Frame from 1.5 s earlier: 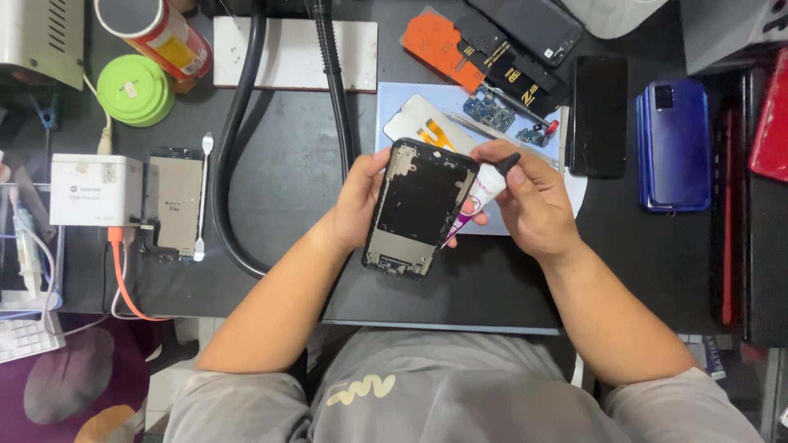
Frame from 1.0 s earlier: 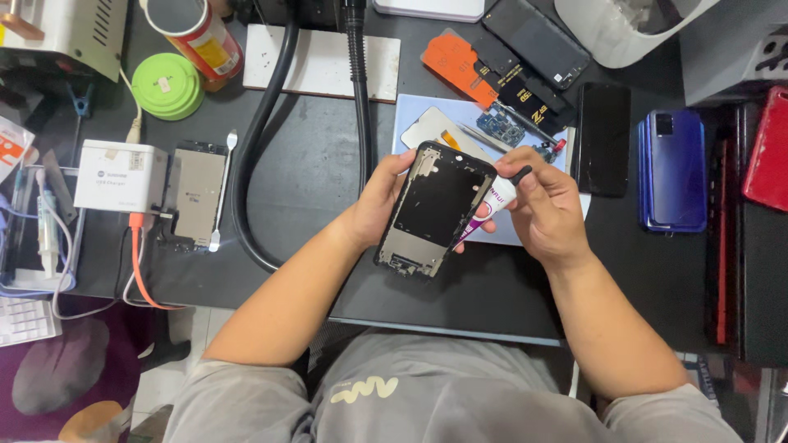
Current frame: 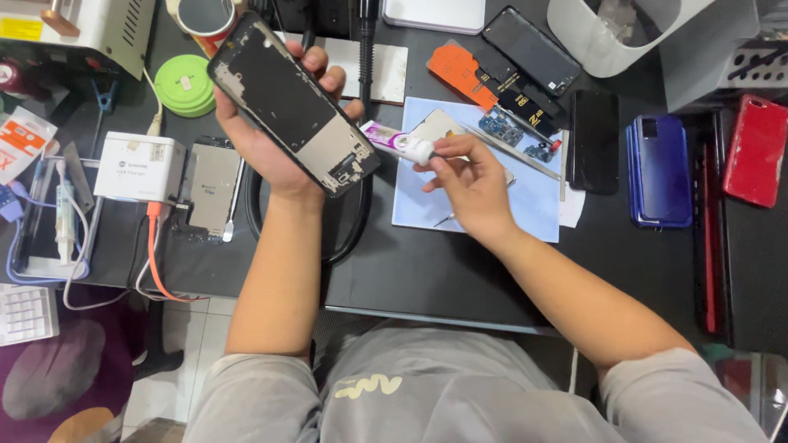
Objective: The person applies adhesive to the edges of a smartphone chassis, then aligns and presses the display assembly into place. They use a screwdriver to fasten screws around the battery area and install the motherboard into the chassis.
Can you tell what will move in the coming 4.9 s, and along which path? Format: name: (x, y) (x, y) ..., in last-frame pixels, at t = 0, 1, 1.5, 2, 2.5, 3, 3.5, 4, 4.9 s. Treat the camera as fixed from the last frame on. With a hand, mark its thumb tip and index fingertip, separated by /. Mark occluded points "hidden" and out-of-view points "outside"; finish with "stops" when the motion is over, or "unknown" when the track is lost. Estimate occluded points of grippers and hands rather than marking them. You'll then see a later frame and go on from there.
black smartphone chassis: (293, 106) (330, 110) (367, 116) (390, 128) (419, 138) (440, 142) (429, 132) stops
white and purple glue tube: (399, 143) (330, 192) stops
display assembly with orange flex cable: (446, 135) (448, 154) (461, 137) (574, 113) (599, 105) (531, 122) (522, 135) (511, 142) (498, 148)
left hand: (216, 87)/(293, 58) (254, 88)/(332, 49) (299, 82)/(385, 55) (324, 89)/(406, 70) (373, 113)/(420, 88) (420, 150)/(417, 99) (405, 149)/(404, 88) (413, 159)/(402, 88) (415, 158)/(404, 94)
right hand: (436, 164)/(439, 153) (446, 202)/(475, 138) (464, 190)/(496, 124) (638, 122)/(579, 91) (623, 127)/(593, 96) (539, 173)/(573, 120) (525, 182)/(559, 126) (515, 185)/(548, 127) (492, 187)/(537, 127)

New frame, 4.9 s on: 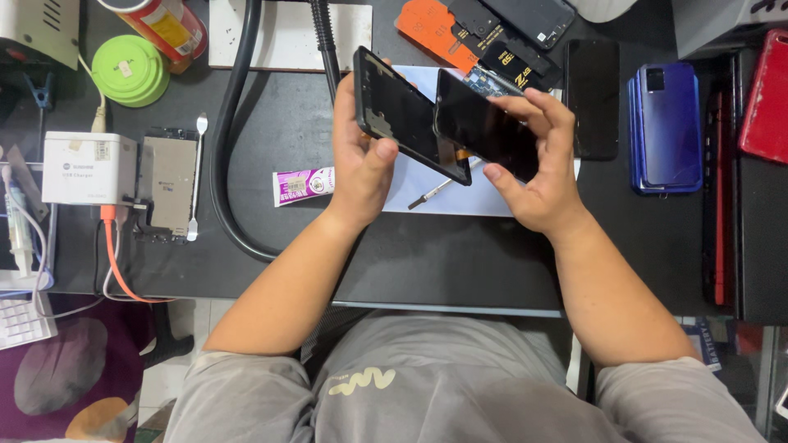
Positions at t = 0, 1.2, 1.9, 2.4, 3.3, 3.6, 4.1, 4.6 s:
black smartphone chassis: (410, 118) (387, 106) (411, 121) (415, 125) (417, 127) (418, 124) (434, 132) (441, 135)
display assembly with orange flex cable: (488, 126) (489, 133) (484, 130) (487, 127) (487, 128) (486, 133) (519, 108) (498, 113)
left hand: (389, 148)/(376, 69) (352, 137)/(355, 60) (385, 149)/(390, 76) (394, 152)/(392, 84) (401, 154)/(390, 83) (401, 149)/(388, 85) (414, 142)/(411, 87) (427, 146)/(419, 95)
right hand: (483, 169)/(532, 99) (493, 174)/(551, 95) (478, 169)/(537, 99) (471, 169)/(539, 100) (471, 163)/(535, 104) (471, 168)/(530, 108) (523, 164)/(530, 102) (485, 179)/(510, 121)

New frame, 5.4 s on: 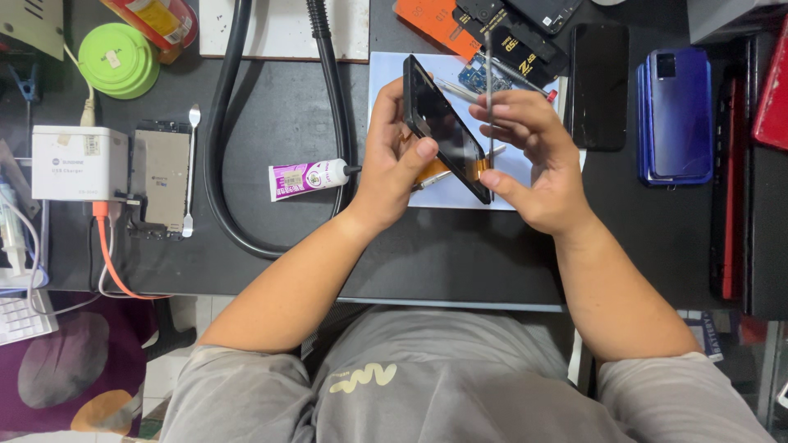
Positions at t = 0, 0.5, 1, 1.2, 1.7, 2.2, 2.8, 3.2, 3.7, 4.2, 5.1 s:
black smartphone chassis: (446, 128) (447, 136) (451, 138) (451, 138) (452, 138) (455, 139) (465, 139) (471, 129) (479, 138) (477, 138) (506, 141)
display assembly with orange flex cable: (490, 105) (461, 119) (456, 128) (456, 128) (456, 131) (459, 135) (465, 137) (471, 129) (479, 138) (478, 138) (506, 143)
left hand: (431, 143)/(425, 82) (446, 158)/(432, 85) (450, 164)/(436, 88) (451, 165)/(437, 87) (452, 170)/(439, 90) (454, 169)/(445, 104) (448, 141)/(451, 93) (394, 94)/(421, 64) (402, 99)/(430, 74) (406, 99)/(428, 74) (420, 115)/(425, 100)
right hand: (480, 177)/(498, 120) (469, 192)/(471, 131) (466, 198)/(466, 138) (465, 199)/(466, 138) (467, 201)/(464, 143) (472, 202)/(466, 146) (468, 187)/(464, 140) (552, 151)/(533, 106) (564, 144)/(523, 144) (557, 145)/(525, 139) (592, 143)/(550, 127)

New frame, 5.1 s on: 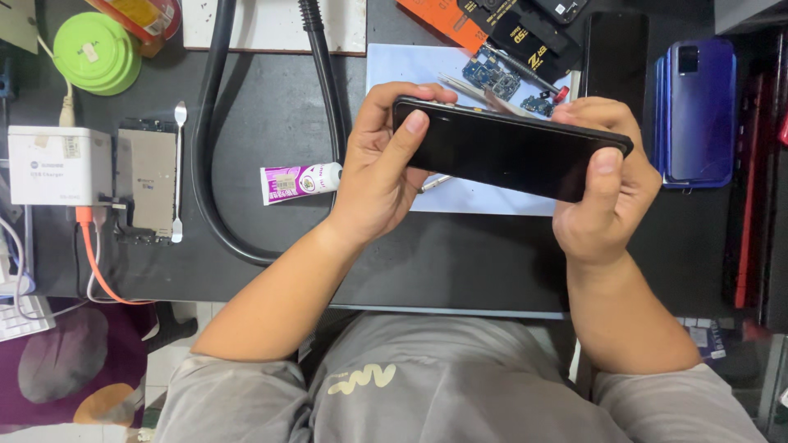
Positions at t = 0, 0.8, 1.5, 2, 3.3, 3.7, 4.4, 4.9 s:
black smartphone chassis: (511, 149) (532, 119) (512, 140) (474, 154) (473, 152) (476, 155) (461, 156) (460, 157)
display assembly with orange flex cable: (511, 151) (532, 119) hidden hidden hidden hidden hidden hidden
slim silver pen tool with dark tip: (437, 181) (437, 181) (421, 103) (411, 59) (417, 98) (404, 113) stops
small blue circuit board: (538, 106) (538, 106) (538, 106) (538, 106) (538, 106) (538, 106) (538, 106) (558, 100)
left hand: (417, 120)/(423, 103) (456, 182)/(429, 98) (367, 78)/(359, 68) (391, 78)/(382, 65) (394, 106)/(389, 92) (478, 191)/(490, 149) (465, 194)/(469, 153) (464, 193)/(468, 152)
right hand: (606, 155)/(560, 132) (540, 179)/(513, 103) (514, 202)/(522, 114) (486, 194)/(483, 124) (557, 99)/(555, 104) (552, 108)/(556, 99) (565, 116)/(569, 98) (569, 111)/(562, 84)

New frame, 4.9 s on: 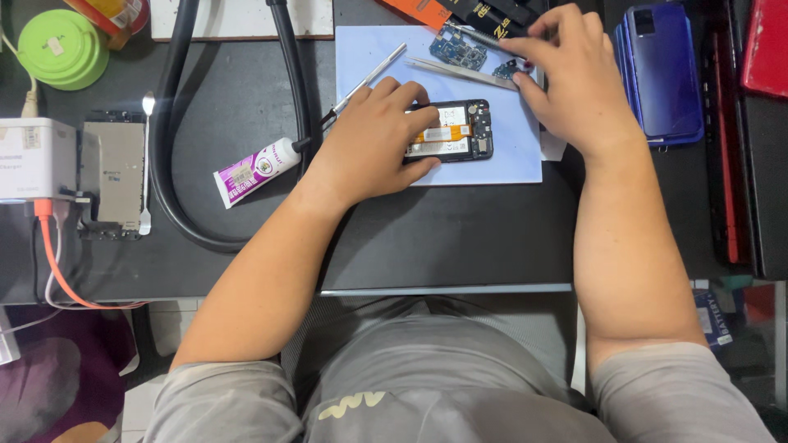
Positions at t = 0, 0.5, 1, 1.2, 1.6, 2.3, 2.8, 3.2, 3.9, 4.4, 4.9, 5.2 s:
black smartphone chassis: (426, 133) (428, 132) (417, 124) (415, 120) (411, 122) stops
small blue circuit board: (507, 70) (521, 57) (472, 70) (478, 60) (487, 68) (469, 100) (464, 114) stops
left hand: (432, 164)/(431, 122) (432, 164)/(431, 121) (423, 155)/(422, 111) (425, 158)/(418, 108) (428, 155)/(420, 103) (419, 161)/(452, 105) (436, 160)/(447, 113) (437, 160)/(446, 115) (436, 162)/(447, 116) (434, 163)/(451, 114) (434, 160)/(451, 113) (436, 160)/(458, 110)
right hand: (521, 84)/(510, 59) (511, 63)/(517, 54) (483, 77)/(501, 72) (488, 74)/(494, 41) (489, 79)/(488, 57) (478, 106)/(470, 85) (473, 117)/(465, 97) (472, 119)/(466, 99) (471, 122)/(464, 102) (471, 124)/(463, 103) (474, 124)/(469, 112) (473, 122)/(471, 109)

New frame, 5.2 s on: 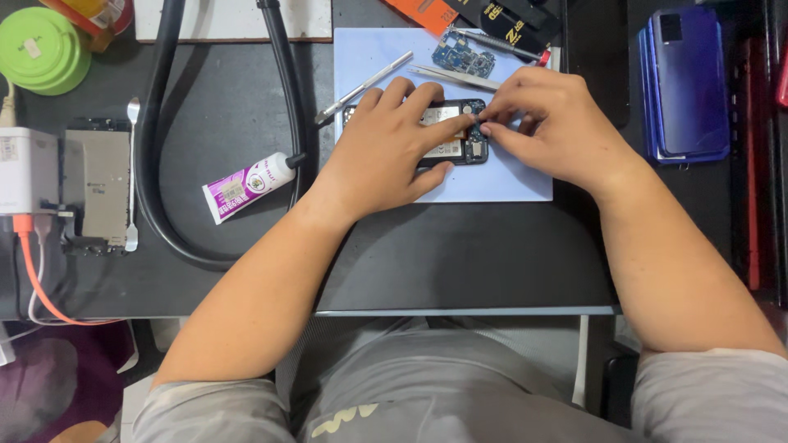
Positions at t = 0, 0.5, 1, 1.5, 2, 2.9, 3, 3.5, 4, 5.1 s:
left hand: (445, 170)/(471, 117) (444, 169)/(458, 109) (447, 171)/(450, 99) (447, 169)/(451, 99) (463, 172)/(469, 119) (458, 171)/(468, 125) (459, 171)/(469, 125) (453, 171)/(465, 108) (450, 172)/(458, 102) (449, 170)/(455, 101)
right hand: (486, 128)/(484, 114) (499, 133)/(479, 117) (491, 145)/(479, 127) (504, 104)/(500, 95) (502, 111)/(490, 103) (520, 75)/(516, 75) (530, 68)/(524, 63) (561, 50)/(559, 36) (526, 68)/(530, 40) (544, 63)/(563, 54)

